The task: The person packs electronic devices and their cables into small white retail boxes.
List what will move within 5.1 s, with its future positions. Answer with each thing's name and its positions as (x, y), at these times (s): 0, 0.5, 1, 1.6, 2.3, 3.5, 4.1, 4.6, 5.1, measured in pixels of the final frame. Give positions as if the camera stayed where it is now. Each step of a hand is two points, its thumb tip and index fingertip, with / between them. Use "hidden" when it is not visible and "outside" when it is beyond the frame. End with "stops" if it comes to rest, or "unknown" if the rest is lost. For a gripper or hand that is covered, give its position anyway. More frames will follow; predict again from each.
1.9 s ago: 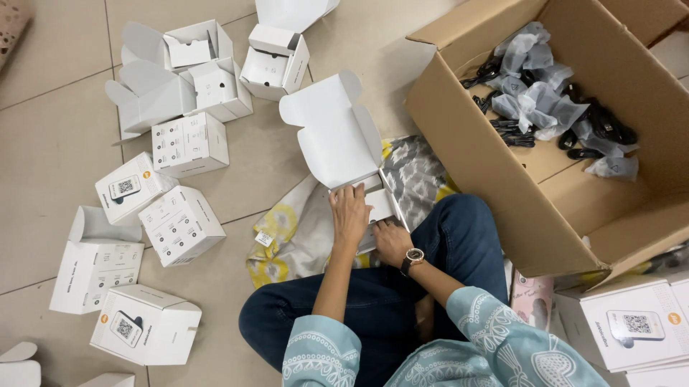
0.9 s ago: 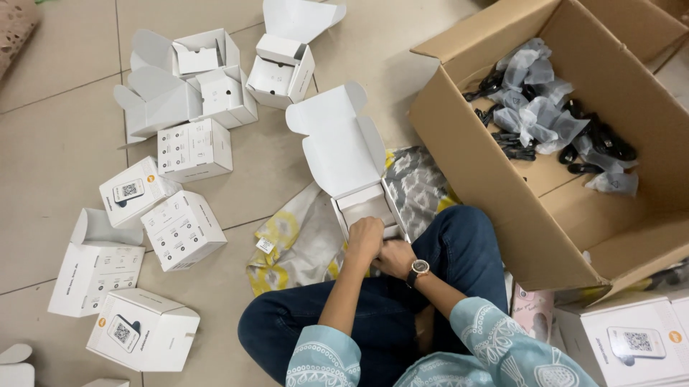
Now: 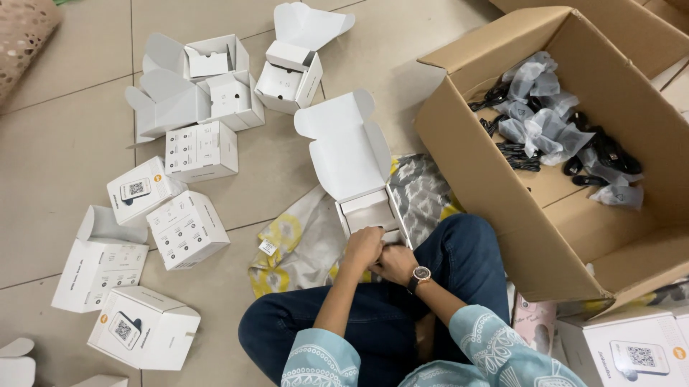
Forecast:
left hand: (379, 242)/(378, 241) (381, 238)/(382, 234) (386, 237)/(377, 232) (394, 239)/(373, 235) (396, 231)/(377, 231) (361, 214)/(361, 205) (375, 222)/(375, 218) (460, 201)/(461, 189) (539, 189)/(524, 194)
right hand: (369, 266)/(383, 259) (368, 266)/(380, 258) (367, 269)/(381, 245) (366, 274)/(382, 258) (364, 272)/(379, 251) (368, 270)/(377, 247) (370, 268)/(381, 253) (489, 236)/(483, 223) (550, 177)/(561, 171)

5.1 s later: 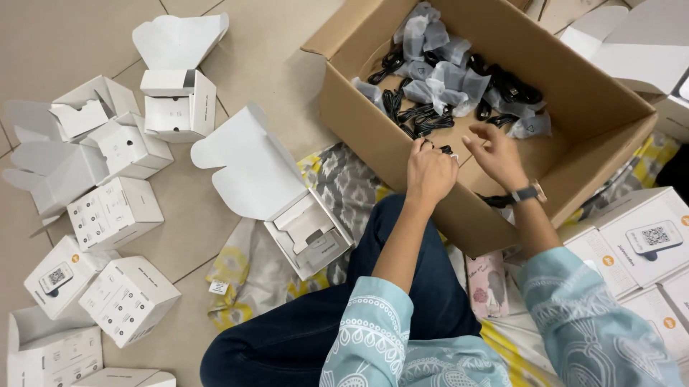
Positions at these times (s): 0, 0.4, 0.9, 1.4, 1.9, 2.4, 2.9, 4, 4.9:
coiled black cable: hidden hidden (435, 144) (441, 134) (448, 136) (453, 137) (429, 143) (319, 225) (319, 225)
power adapter in translucent bag: hidden hidden hidden hidden hidden (463, 86) (493, 90) (334, 233) (316, 264)
left hand: (456, 156)/(446, 164) (449, 153)/(440, 160) (448, 152)/(440, 157) (458, 150)/(425, 124) (447, 146)/(437, 145) (443, 141)/(435, 139) (431, 156)/(431, 153) (333, 277)/(305, 257) (328, 282)/(290, 255)
right hand: (465, 138)/(475, 127) (441, 135)/(443, 120) (441, 149)/(449, 138) (445, 133)/(447, 131) (454, 118)/(454, 113) (438, 117)/(443, 108) (482, 99)/(503, 104) (337, 246)/(332, 238) (328, 270)/(331, 250)

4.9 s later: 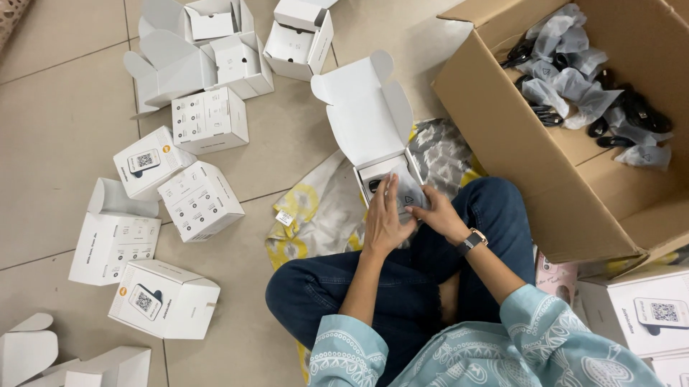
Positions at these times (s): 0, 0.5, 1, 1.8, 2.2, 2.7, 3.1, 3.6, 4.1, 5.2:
power adapter in translucent bag: (406, 196) (408, 193) (416, 203) (373, 184) (391, 183) (393, 183) (395, 185) (391, 186) (389, 183) hidden
left hand: (412, 214)/(393, 175) (405, 212)/(400, 187) (405, 214)/(403, 180) (384, 194)/(359, 175) (397, 194)/(382, 174) (390, 194)/(383, 174) (391, 195)/(387, 174) (380, 191)/(377, 176) (388, 193)/(378, 171) (387, 184)/(378, 185)
right hand: (407, 208)/(413, 194) (404, 206)/(412, 177) (413, 183)/(412, 186) (416, 192)/(420, 168) (405, 212)/(413, 189) (403, 210)/(409, 188) (404, 209)/(409, 189) (405, 209)/(409, 190) (405, 211)/(409, 189) (400, 212)/(421, 169)

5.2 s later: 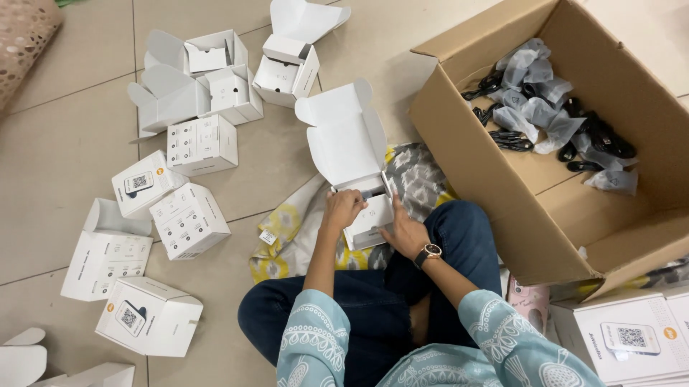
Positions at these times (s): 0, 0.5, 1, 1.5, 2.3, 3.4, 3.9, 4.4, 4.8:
left hand: (367, 204)/(360, 205) (363, 198)/(353, 181) (374, 227)/(364, 191) (366, 218)/(360, 186) (342, 173)/(319, 157) (355, 226)/(348, 211) (330, 221)/(315, 215) (361, 222)/(338, 219) (366, 229)/(351, 225)
right hand: (379, 231)/(399, 190) (381, 233)/(392, 193) (383, 231)/(388, 193) (381, 232)/(389, 193) (380, 230)/(391, 193) (396, 216)/(392, 206) (402, 201)/(402, 198) (381, 208)/(392, 194) (382, 213)/(392, 213)

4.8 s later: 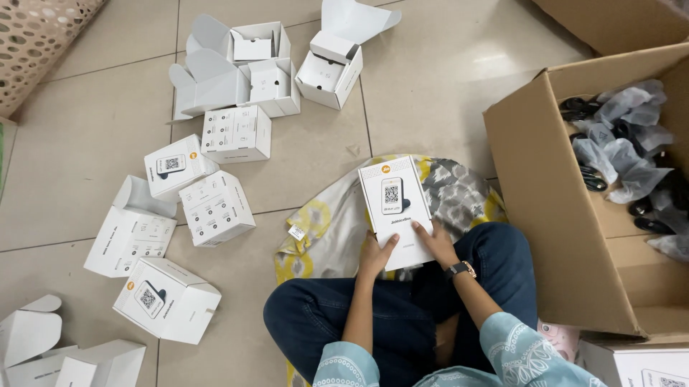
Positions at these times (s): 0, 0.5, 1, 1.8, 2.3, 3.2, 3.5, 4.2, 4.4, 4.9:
white retail box: (396, 207) (394, 208) (394, 210) (392, 205) (395, 202) outside outside outside outside hidden
left hand: (397, 236)/(380, 230) (404, 245)/(381, 222) (400, 243)/(368, 229) (375, 222)/(379, 229) (377, 227)/(377, 227) outside outside (610, 359)/(607, 343) (479, 260)/(476, 252) (394, 214)/(376, 201)
right hand: (416, 223)/(423, 224) (411, 228)/(424, 217) (407, 232)/(424, 221) (424, 218)/(421, 226) (421, 220)/(417, 225) outside outside (555, 349)/(549, 335) (472, 265)/(466, 262) (388, 257)/(415, 205)

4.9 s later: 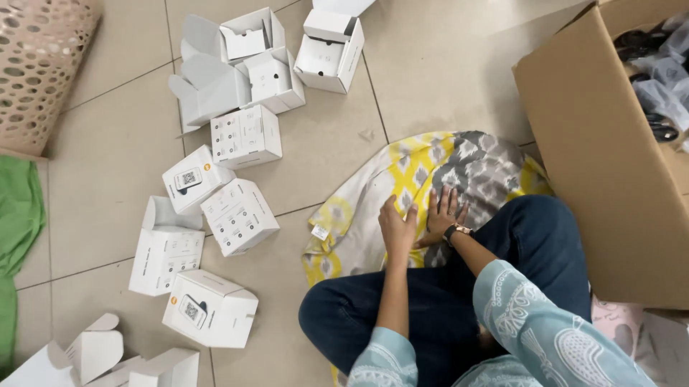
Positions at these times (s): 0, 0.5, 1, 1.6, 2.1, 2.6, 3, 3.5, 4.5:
white retail box: (329, 53) (332, 52) (348, 101) (402, 216) (409, 223) stops
white cardboard insert: (320, 58) (322, 48) (343, 105) (402, 233) (409, 235) (413, 210) (348, 232) (345, 240) (345, 240)
left hand: (415, 207)/(393, 195) (347, 95)/(334, 66) (373, 131)/(378, 125) (435, 249)/(436, 245) (419, 235)/(411, 210) (404, 221)/(392, 212) (361, 228)/(347, 217) (391, 197)/(393, 184) (412, 229)/(415, 223)
right hand: (414, 247)/(436, 189) (415, 255)/(436, 198) (412, 259)/(434, 201) (452, 203)/(451, 195) (433, 234)/(443, 203) (442, 230)/(455, 202) (437, 244)/(440, 211) stops

